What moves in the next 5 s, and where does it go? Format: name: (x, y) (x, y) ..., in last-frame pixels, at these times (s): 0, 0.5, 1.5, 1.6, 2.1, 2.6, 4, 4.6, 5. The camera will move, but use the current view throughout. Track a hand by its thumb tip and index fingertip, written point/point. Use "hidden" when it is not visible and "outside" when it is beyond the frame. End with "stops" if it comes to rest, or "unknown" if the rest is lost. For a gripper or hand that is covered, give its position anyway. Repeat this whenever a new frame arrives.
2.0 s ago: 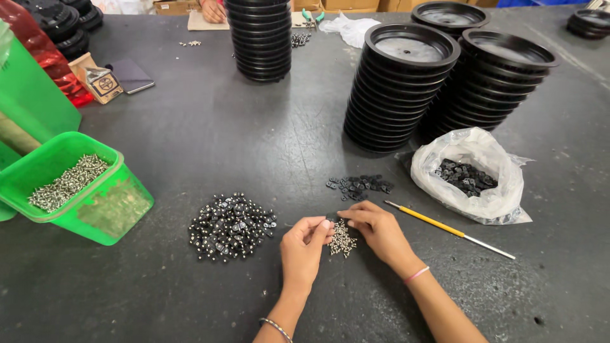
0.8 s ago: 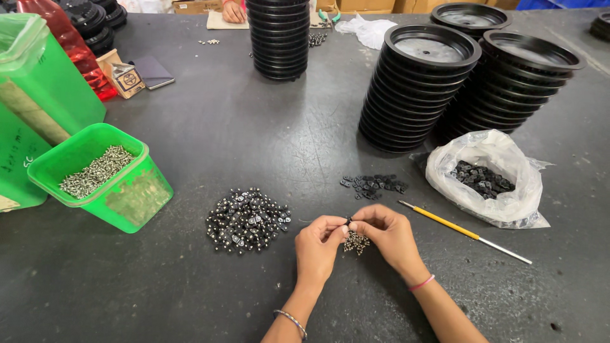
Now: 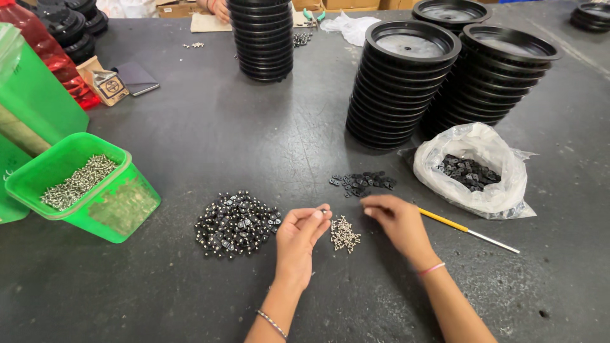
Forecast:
small black plastic piece: (323, 212) (316, 212) (326, 219) (329, 218) (332, 217) (337, 221) (338, 223) (338, 223) (314, 207)
left hand: (317, 215)/(317, 212) (318, 217)/(322, 210) (329, 221)/(331, 220) (330, 221)/(331, 218) (333, 223)/(331, 214) (337, 226)/(335, 221) (335, 228)/(333, 218) (334, 227)/(335, 216) (314, 212)/(318, 202)
right hand: (369, 211)/(365, 201) (345, 220)/(339, 211) (347, 219)/(344, 212) (347, 221)/(344, 214) (346, 223)/(343, 219) (346, 225)/(345, 220) (345, 222)/(340, 221) (346, 227)/(337, 219) (414, 209)/(417, 202)

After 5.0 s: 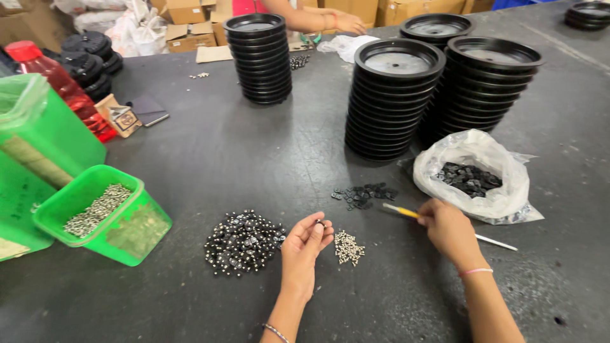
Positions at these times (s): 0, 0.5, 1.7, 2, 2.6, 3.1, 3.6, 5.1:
yellow-handled metal screwdriver: (449, 227) (384, 232) (393, 227) (389, 237) (387, 233) stops
right hand: (419, 218)/(421, 211) (354, 234)/(351, 222) (367, 236)/(358, 227) (363, 239)/(356, 229) (360, 240)/(359, 226) (363, 236)/(366, 229) (362, 238)/(364, 230) (361, 233)/(359, 227)

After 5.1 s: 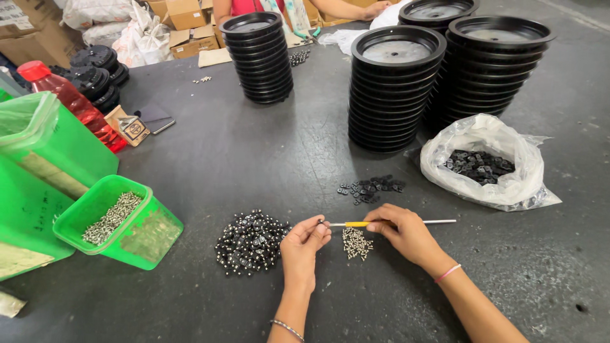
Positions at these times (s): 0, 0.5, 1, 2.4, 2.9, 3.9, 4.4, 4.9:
yellow-handled metal screwdriver: (392, 223) (392, 223) (394, 221) (391, 226) (391, 225) (434, 207) (450, 210) (450, 210)
left hand: (322, 227)/(323, 218) (324, 226)/(324, 219) (326, 227)/(326, 220) (326, 229)/(326, 221) (326, 229)/(326, 222) (273, 226)/(269, 216) (290, 227)/(288, 216) (343, 230)/(338, 220)
right hand: (370, 227)/(368, 221) (369, 230)/(369, 222) (370, 231)/(371, 222) (371, 229)/(372, 226) (371, 226)/(371, 224) (413, 211)/(412, 206) (379, 205)/(376, 196) (355, 228)/(350, 224)

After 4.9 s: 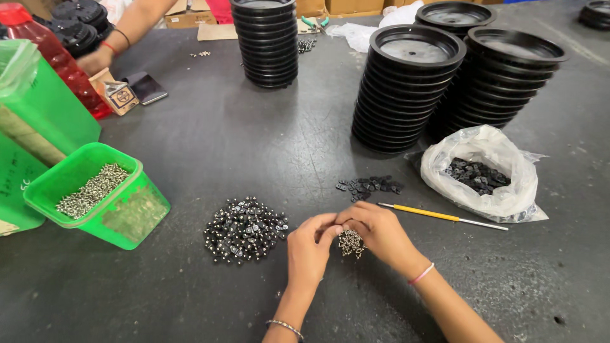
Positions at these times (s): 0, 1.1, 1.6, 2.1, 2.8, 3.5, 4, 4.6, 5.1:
small black plastic piece: (338, 225) (335, 225) (338, 226) (339, 225) (342, 224) (324, 215) (316, 214) (332, 217) (338, 220)
left hand: (337, 226)/(332, 216) (332, 228)/(331, 221) (335, 230)/(334, 225) (338, 228)/(338, 223) (340, 228)/(340, 224) (320, 220)/(320, 216) (318, 219)/(320, 212) (334, 223)/(329, 216) (341, 225)/(334, 220)
right hand: (349, 226)/(344, 220) (345, 230)/(345, 223) (347, 230)/(348, 227) (349, 227)/(349, 225) (351, 225)/(344, 221) (364, 220)/(360, 211) (346, 227)/(342, 219) (348, 222)/(349, 217) (346, 222)/(348, 218)

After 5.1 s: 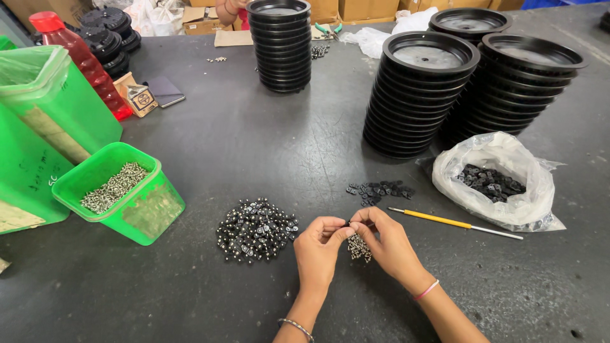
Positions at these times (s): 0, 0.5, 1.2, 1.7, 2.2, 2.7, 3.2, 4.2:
yellow-handled metal screwdriver: (455, 223) (455, 223) (455, 223) (454, 224) (400, 225) (402, 225) (397, 229) (397, 229)
small black plastic piece: (347, 223) (349, 225) (349, 230) (338, 221) (325, 215) (327, 218) (329, 224) (331, 225)
left hand: (349, 228)/(343, 223) (349, 229)/(345, 225) (351, 236)/(345, 230) (337, 226)/(337, 216) (322, 220)/(325, 213) (324, 220)/(327, 215) (329, 225)/(331, 220) (332, 227)/(333, 222)
right hand: (354, 226)/(356, 222) (357, 226)/(350, 220) (355, 230)/(353, 229) (403, 220)/(406, 208) (364, 228)/(361, 214) (362, 229)/(358, 216) (372, 230)/(360, 220) (370, 227)/(367, 226)

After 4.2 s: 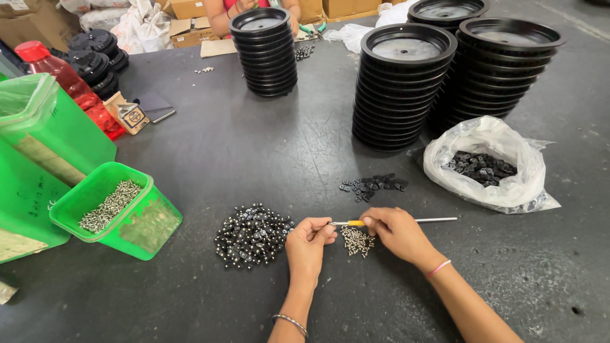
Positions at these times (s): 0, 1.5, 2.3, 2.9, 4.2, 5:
yellow-handled metal screwdriver: (393, 221) (393, 221) (392, 220) (392, 220) (472, 215) (472, 215)
left hand: (330, 225)/(331, 221) (330, 226)/(330, 221) (330, 227)/(330, 222) (330, 228)/(331, 223) (257, 225)/(253, 212) (344, 226)/(337, 212)
right hand: (367, 221)/(365, 221) (368, 227)/(368, 222) (365, 227)/(367, 221) (368, 226)/(364, 223) (425, 196)/(423, 188) (370, 215)/(358, 208)

